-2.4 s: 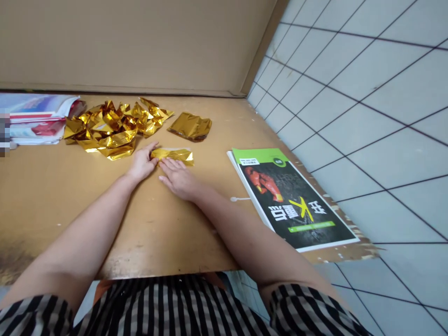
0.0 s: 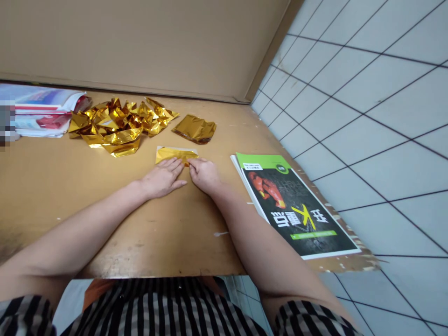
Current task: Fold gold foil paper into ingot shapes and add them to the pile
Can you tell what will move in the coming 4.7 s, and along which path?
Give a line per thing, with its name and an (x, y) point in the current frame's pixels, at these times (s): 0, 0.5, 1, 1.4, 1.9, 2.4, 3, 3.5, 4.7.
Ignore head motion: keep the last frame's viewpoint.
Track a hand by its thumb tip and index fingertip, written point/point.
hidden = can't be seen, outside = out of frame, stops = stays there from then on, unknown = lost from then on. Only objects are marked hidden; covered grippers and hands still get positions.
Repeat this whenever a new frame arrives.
left hand: (185, 182)/(183, 165) (169, 176)/(168, 163) (166, 173)/(168, 162) (170, 173)/(170, 162) (174, 178)/(172, 161) (170, 176)/(169, 159) (171, 176)/(167, 161) (178, 170)/(173, 154) (162, 158)/(161, 146)
right hand: (190, 165)/(183, 164) (192, 164)/(184, 162) (159, 176)/(160, 160) (184, 173)/(186, 159) (184, 173)/(184, 159) (164, 170)/(166, 156) (183, 167)/(184, 156) (183, 167)/(184, 156) (183, 158)/(181, 146)

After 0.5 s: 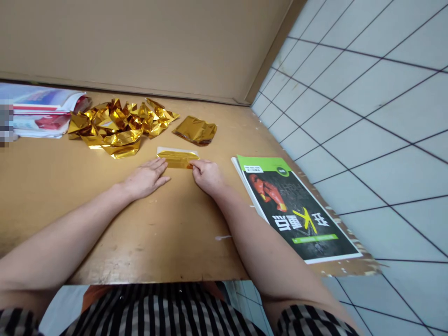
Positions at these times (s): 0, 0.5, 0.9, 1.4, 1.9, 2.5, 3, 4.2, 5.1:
left hand: (170, 178)/(169, 165) (167, 176)/(169, 164) (171, 175)/(170, 164) (175, 181)/(172, 163) (170, 179)/(169, 161) (172, 179)/(168, 163) (179, 172)/(174, 156) (163, 160)/(162, 148) (153, 159)/(162, 159)
right hand: (193, 167)/(185, 164) (160, 178)/(160, 162) (185, 175)/(186, 161) (185, 175)/(185, 162) (164, 173)/(166, 158) (184, 169)/(185, 158) (184, 169)/(185, 158) (184, 160)/(181, 148) (192, 165)/(183, 165)

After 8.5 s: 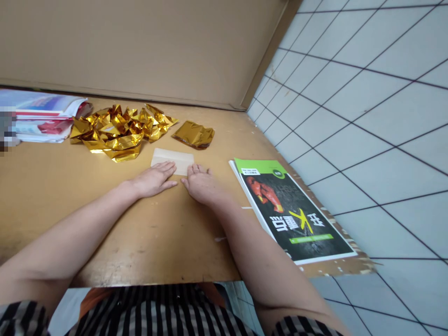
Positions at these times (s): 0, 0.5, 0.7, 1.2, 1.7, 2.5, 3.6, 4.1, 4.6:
left hand: (177, 182)/(177, 168) (162, 177)/(162, 165) (160, 176)/(162, 164) (163, 175)/(163, 166) (176, 178)/(175, 165) (160, 161)/(163, 158) (160, 161)/(164, 160) (182, 182)/(181, 166) (182, 182)/(181, 164)
right hand: (182, 177)/(185, 167) (178, 174)/(181, 165) (156, 175)/(159, 162) (176, 176)/(177, 164) (177, 176)/(179, 164) (187, 163)/(186, 157) (189, 166)/(178, 163) (187, 175)/(177, 165) (175, 172)/(175, 161)

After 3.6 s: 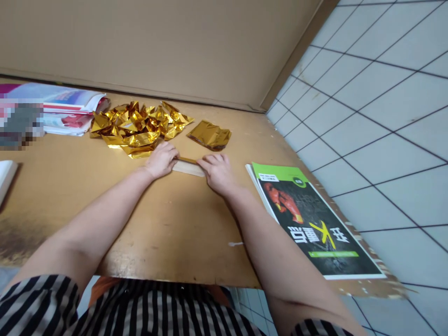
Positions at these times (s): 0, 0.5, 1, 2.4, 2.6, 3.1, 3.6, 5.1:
left hand: (175, 160)/(178, 160) (195, 183)/(195, 167) (196, 183)/(195, 165) (185, 174)/(185, 162) (184, 174)/(185, 161) (185, 174)/(185, 162) (180, 171)/(185, 166) (186, 174)/(183, 161)
right hand: (204, 167)/(192, 164) (201, 176)/(191, 165) (189, 173)/(189, 161) (185, 173)/(187, 159) (178, 175)/(181, 161) (192, 174)/(194, 164) (161, 202)/(164, 183) (183, 180)/(188, 166)

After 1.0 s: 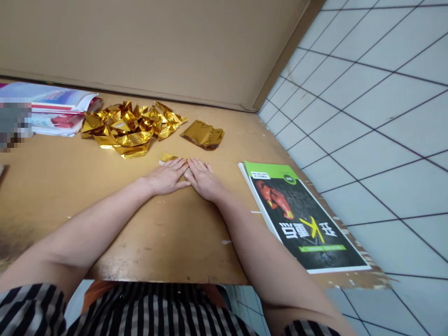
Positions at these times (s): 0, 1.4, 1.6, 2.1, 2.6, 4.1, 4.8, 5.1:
left hand: (189, 182)/(189, 164) (178, 173)/(179, 161) (178, 173)/(179, 161) (179, 173)/(179, 161) (174, 170)/(179, 165) (179, 174)/(177, 160) (180, 173)/(178, 164) (180, 175)/(183, 164)
right hand: (183, 172)/(183, 160) (178, 172)/(181, 158) (172, 174)/(175, 160) (185, 173)/(188, 163) (154, 201)/(158, 183) (177, 179)/(181, 165) (181, 177)/(184, 165) (176, 176)/(180, 162)

